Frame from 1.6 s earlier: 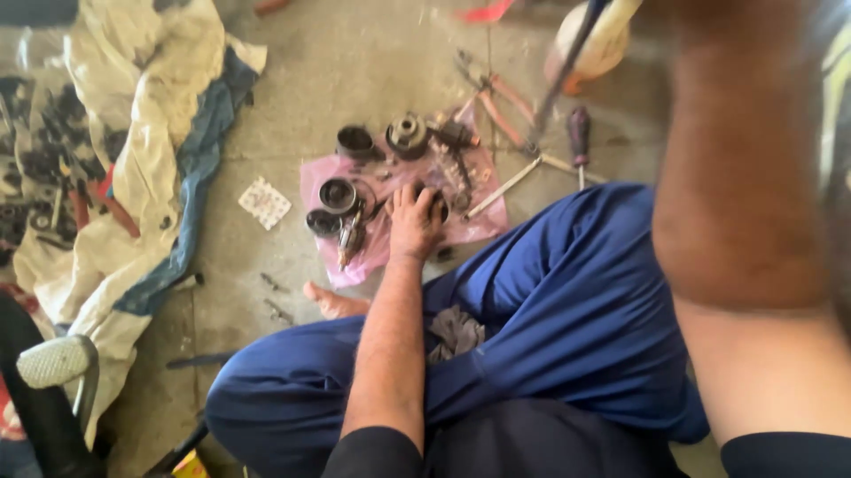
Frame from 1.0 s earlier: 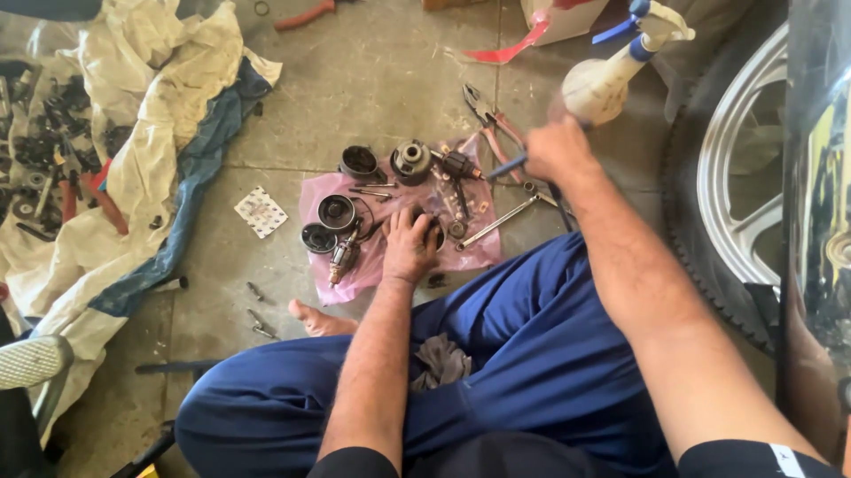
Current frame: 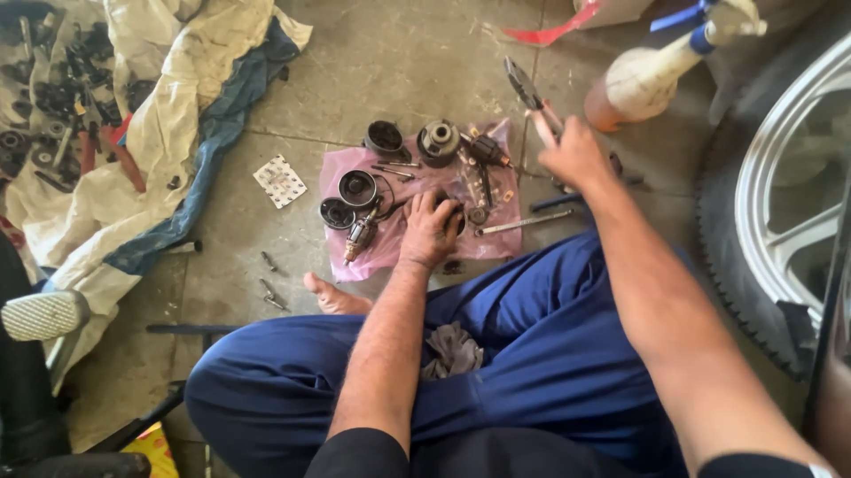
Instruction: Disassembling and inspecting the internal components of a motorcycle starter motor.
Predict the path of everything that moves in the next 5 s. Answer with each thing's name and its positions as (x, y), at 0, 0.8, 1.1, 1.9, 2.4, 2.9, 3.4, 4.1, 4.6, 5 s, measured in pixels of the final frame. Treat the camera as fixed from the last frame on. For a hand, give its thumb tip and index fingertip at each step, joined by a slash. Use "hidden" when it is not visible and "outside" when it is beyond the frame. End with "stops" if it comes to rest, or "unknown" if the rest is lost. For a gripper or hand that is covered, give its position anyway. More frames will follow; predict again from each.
pliers with faded red handles: (537, 109) (463, 215) (489, 182) (480, 197) (495, 179) (531, 175) (486, 165) (474, 179) (474, 174) (493, 158)
right hand: (549, 154)/(566, 137) (513, 234)/(516, 207) (509, 215)/(525, 188) (503, 219)/(523, 195) (510, 212)/(522, 186) (520, 199)/(532, 175) (490, 205)/(499, 173) (463, 224)/(473, 209) (465, 221)/(474, 207) (489, 211)/(507, 185)

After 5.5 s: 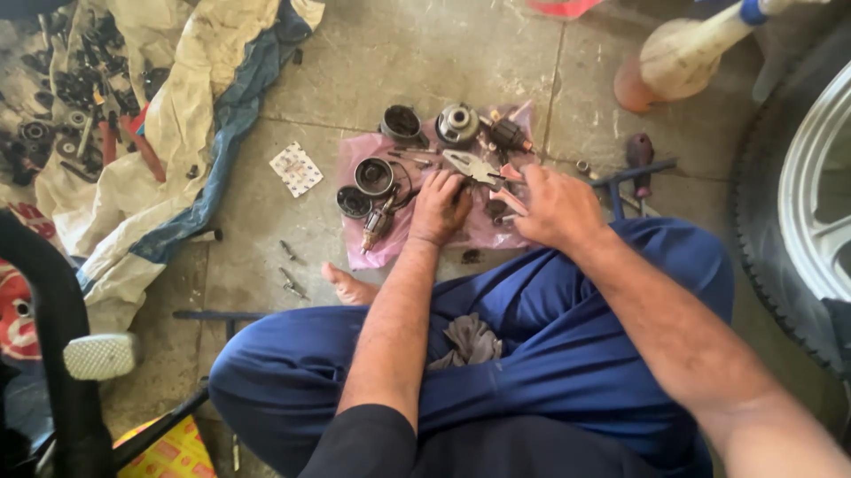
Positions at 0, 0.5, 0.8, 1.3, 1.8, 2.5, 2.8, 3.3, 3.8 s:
pliers with faded red handles: (489, 178) (483, 171) (496, 165) (525, 129) (520, 150) (477, 136) (476, 135) (492, 182) (496, 183)
right hand: (507, 202)/(526, 176) (504, 197)/(517, 169) (523, 179)/(526, 158) (529, 164)/(549, 137) (530, 181)/(553, 160) (477, 174)/(491, 145) (478, 173)/(493, 144) (515, 197)/(523, 167) (518, 194)/(524, 168)

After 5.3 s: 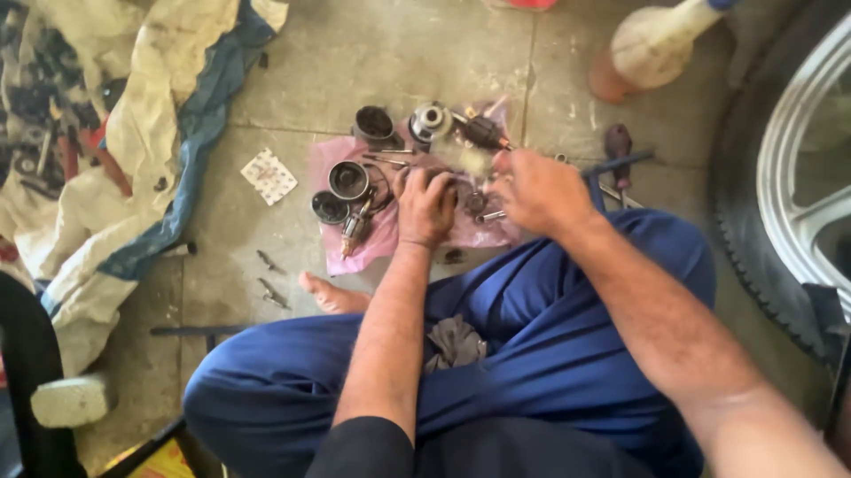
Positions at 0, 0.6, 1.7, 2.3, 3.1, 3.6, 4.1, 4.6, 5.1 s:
blue T-handle socket wrench: (594, 179) (594, 179) (594, 179) (594, 179) (622, 172) (634, 78) (590, 73) (555, 93) (504, 115)
pliers with faded red handles: (484, 165) (510, 131) (538, 102) stops
right hand: (495, 190)/(505, 164) (508, 158)/(520, 136) (453, 186)/(463, 177) (453, 184)/(467, 175) (612, 166)/(631, 160) outside outside outside (574, 10)/(610, 16)

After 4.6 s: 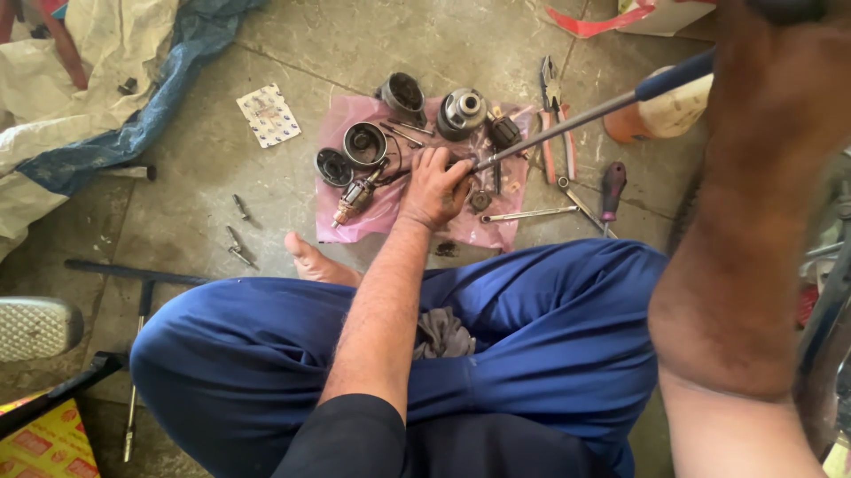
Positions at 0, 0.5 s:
right hand: (741, 40)/(756, 59) (728, 28)/(756, 45)

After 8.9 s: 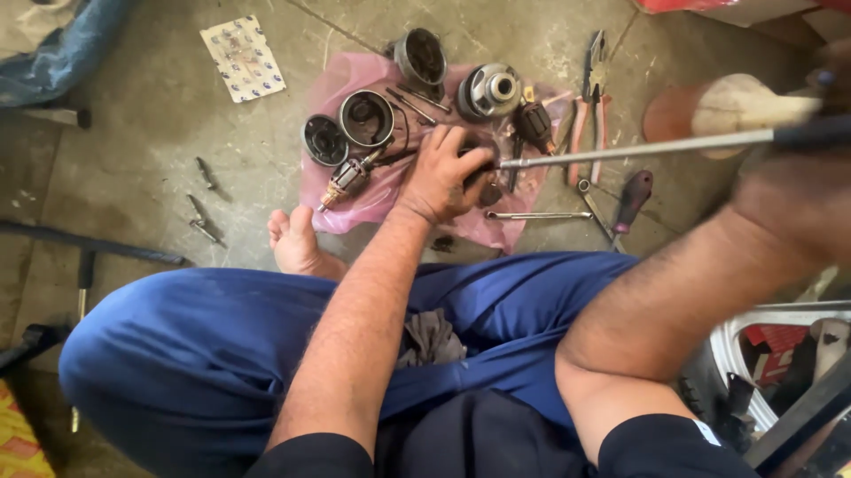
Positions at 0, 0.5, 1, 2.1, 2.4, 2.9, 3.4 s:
blue T-handle socket wrench: hidden (815, 189) (643, 132) (585, 171) (565, 195) (569, 210) (569, 210)
round starter motor end housing: (475, 162) (460, 165) (458, 144) stops
short dark metal rod: hidden hidden (489, 133) (533, 302) (255, 75) (235, 91) hidden
left hand: (486, 178)/(489, 156) (474, 144)/(473, 136) (488, 146)/(515, 142) (540, 350)/(563, 318) (263, 104)/(252, 79) (239, 119)/(228, 115) (237, 103)/(233, 103)

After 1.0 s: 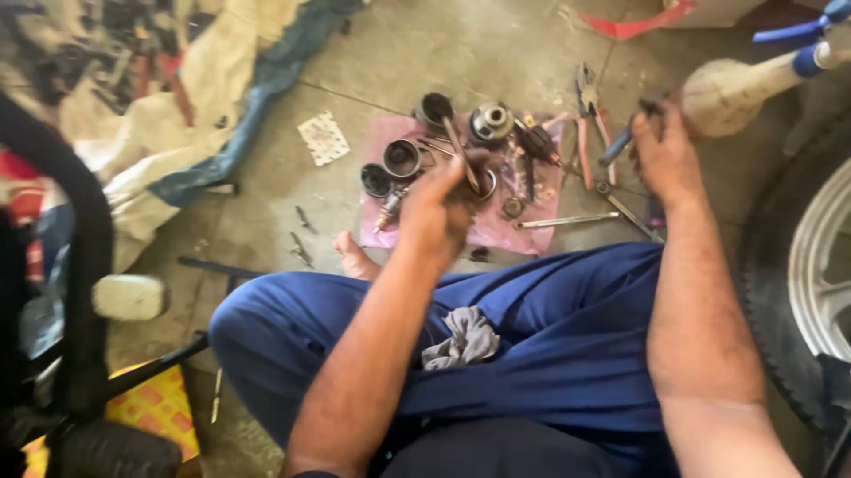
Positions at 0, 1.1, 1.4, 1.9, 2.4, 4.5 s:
blue T-handle socket wrench: (630, 138) (613, 190) (605, 218) (605, 228) stops
short dark metal rod: (460, 151) (468, 240) (322, 150) (322, 172) hidden (324, 171)
left hand: (456, 158)/(480, 154) (463, 263)/(490, 249) (325, 165)/(319, 152) (323, 188)/(318, 188) (320, 176)/(319, 178) unknown
right hand: (636, 119)/(650, 105) (603, 168)/(632, 168) (596, 202)/(612, 208) (593, 173)/(619, 177) (588, 152)/(609, 149) (593, 126)/(608, 132)

